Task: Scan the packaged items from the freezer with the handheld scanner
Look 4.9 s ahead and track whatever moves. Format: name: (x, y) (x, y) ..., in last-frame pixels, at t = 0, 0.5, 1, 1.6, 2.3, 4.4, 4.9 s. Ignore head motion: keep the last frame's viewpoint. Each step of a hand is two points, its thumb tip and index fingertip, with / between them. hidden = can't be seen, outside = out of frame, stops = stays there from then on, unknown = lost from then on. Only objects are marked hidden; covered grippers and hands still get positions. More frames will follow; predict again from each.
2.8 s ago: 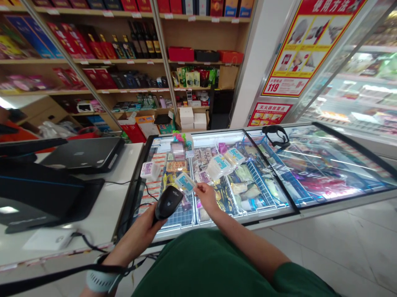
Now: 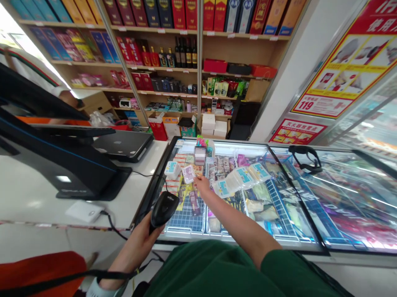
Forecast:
black handheld barcode scanner: (164, 210) (186, 209) (189, 208) (190, 209) (187, 205) (163, 213) (156, 212)
clear packet with purple label: hidden (205, 185) (206, 187) (206, 187) (209, 188) (219, 186) (219, 186)
left hand: (163, 222)/(164, 212) (183, 223)/(184, 208) (187, 222)/(187, 209) (188, 222)/(189, 210) (186, 218)/(185, 206) (158, 228)/(163, 210) (154, 225)/(157, 212)

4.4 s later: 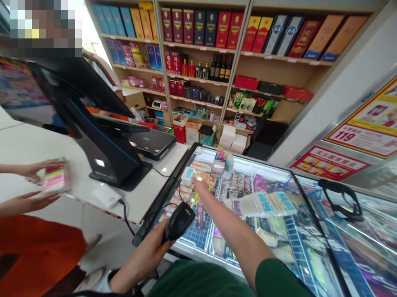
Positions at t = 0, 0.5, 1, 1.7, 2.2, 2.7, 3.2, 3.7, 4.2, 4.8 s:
black handheld barcode scanner: (179, 222) (173, 219) (180, 220) (211, 223) (215, 227) (216, 227) (216, 227) (216, 227) (215, 226) (207, 222)
clear packet with blue label: (189, 174) (193, 178) (198, 181) (230, 203) (231, 207) (231, 208) (232, 209) (233, 209) (237, 211) (241, 210)
left hand: (173, 238)/(179, 219) (169, 234)/(173, 219) (178, 233)/(180, 220) (206, 237)/(210, 221) (211, 240)/(212, 229) (211, 240)/(211, 232) (210, 240)/(213, 226) (210, 240)/(213, 228) (210, 239)/(212, 226) (202, 236)/(204, 223)

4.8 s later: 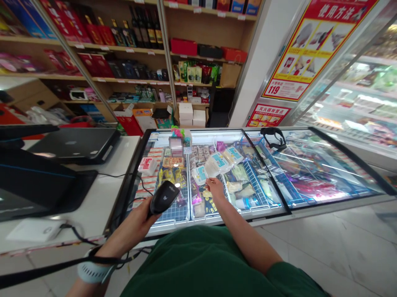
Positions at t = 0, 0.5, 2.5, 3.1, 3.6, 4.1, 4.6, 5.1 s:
black handheld barcode scanner: (164, 198) (159, 197) (135, 200) (170, 202) (168, 201) (167, 202) (165, 198) (165, 199)
clear packet with red label: (146, 164) (146, 164) (162, 173) (184, 173) (183, 176) (182, 176) (184, 176) (200, 174)
left hand: (160, 211)/(162, 200) (154, 211)/(157, 201) (133, 214)/(137, 202) (161, 216)/(169, 204) (162, 213)/(167, 204) (159, 214)/(164, 201) (160, 210)/(165, 198) (160, 210)/(165, 200)
right hand: (206, 179)/(208, 180) (206, 181)/(206, 189) (167, 175)/(168, 177) (194, 180)/(195, 180) (193, 182)/(194, 181) (192, 183)/(193, 182) (193, 183)/(194, 183) (207, 177)/(208, 180)

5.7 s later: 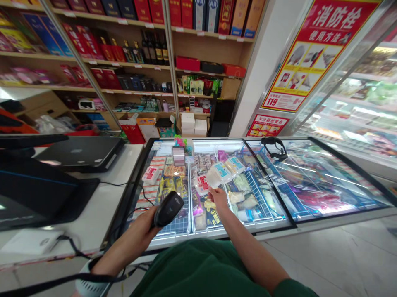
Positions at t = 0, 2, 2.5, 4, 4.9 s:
black handheld barcode scanner: (168, 210) (139, 215) (163, 216) (173, 212) (170, 210)
clear packet with red label: (150, 173) hidden (181, 182) (188, 190) (204, 182)
left hand: (162, 222)/(167, 209) (132, 230)/(138, 213) (156, 228)/(162, 212) (165, 225)/(170, 214) (165, 223)/(167, 212)

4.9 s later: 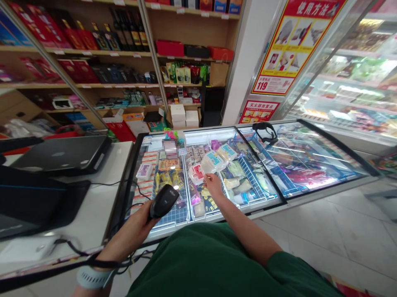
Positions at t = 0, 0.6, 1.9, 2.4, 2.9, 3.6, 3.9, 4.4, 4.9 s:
black handheld barcode scanner: (164, 202) (160, 200) (113, 221) (124, 214) (143, 207) (161, 207) stops
clear packet with purple label: (144, 171) (144, 171) hidden (153, 172) (170, 179) (180, 180) (178, 181) (178, 181) (193, 173)
left hand: (160, 215)/(161, 204) (157, 212)/(158, 204) (111, 235)/(115, 226) (122, 228)/(126, 215) (139, 222)/(142, 209) (158, 221)/(160, 207) (158, 220)/(160, 205) (159, 221)/(162, 210) (158, 219)/(158, 206)

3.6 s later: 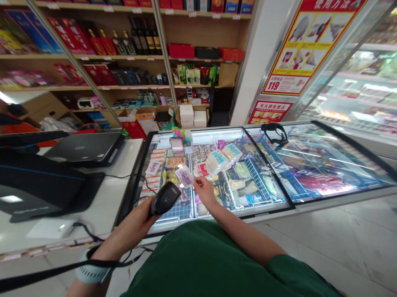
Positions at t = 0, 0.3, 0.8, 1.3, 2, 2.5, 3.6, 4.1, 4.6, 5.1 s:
black handheld barcode scanner: (165, 199) (166, 199) (166, 199) (165, 197) (165, 197) (157, 198) (120, 212) (118, 212) (130, 204) (144, 200)
clear packet with purple label: (184, 176) (183, 177) (183, 177) (197, 170) (202, 170) stops
clear packet with purple label: (153, 167) (153, 167) (153, 167) (153, 167) (153, 167) (153, 167) (153, 167) (157, 170) (162, 174) (168, 178)
left hand: (161, 211)/(164, 199) (161, 211)/(164, 198) (163, 211)/(165, 202) (161, 209)/(163, 198) (161, 209)/(163, 199) (153, 209)/(156, 199) (119, 221)/(121, 214) (119, 222)/(122, 212) (125, 220)/(131, 202) (140, 217)/(145, 198)
right hand: (193, 182)/(193, 182) (192, 183)/(192, 182) (192, 183)/(192, 182) (203, 176)/(203, 176) (207, 173)/(211, 177) (193, 192)/(195, 197) unknown

